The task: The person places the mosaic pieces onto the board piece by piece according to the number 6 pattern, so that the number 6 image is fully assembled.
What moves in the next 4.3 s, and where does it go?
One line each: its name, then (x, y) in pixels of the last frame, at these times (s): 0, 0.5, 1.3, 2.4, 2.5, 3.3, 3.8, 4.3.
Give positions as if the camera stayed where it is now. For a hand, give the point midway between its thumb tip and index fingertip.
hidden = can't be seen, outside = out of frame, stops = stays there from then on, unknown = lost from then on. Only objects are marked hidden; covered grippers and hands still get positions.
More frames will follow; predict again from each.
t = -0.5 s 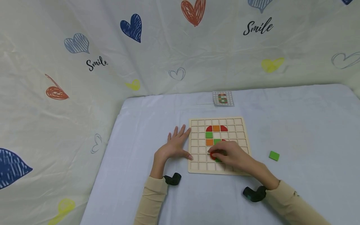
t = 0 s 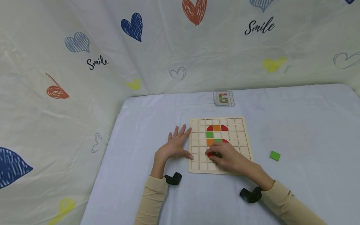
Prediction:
right hand: (213, 157) (213, 159) (215, 157) (247, 155) (251, 155) (281, 156) (281, 157) (277, 155)

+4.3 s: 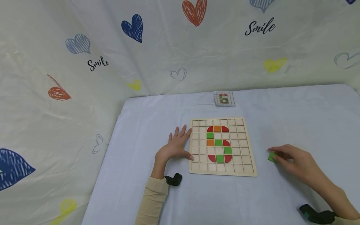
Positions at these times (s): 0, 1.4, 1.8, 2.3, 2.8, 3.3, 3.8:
green square mosaic piece: (273, 157) (262, 151) (257, 150) (246, 149) (231, 149) (221, 148) hidden
right hand: (278, 156) (271, 153) (263, 151) (252, 150) (238, 150) (227, 150) unknown

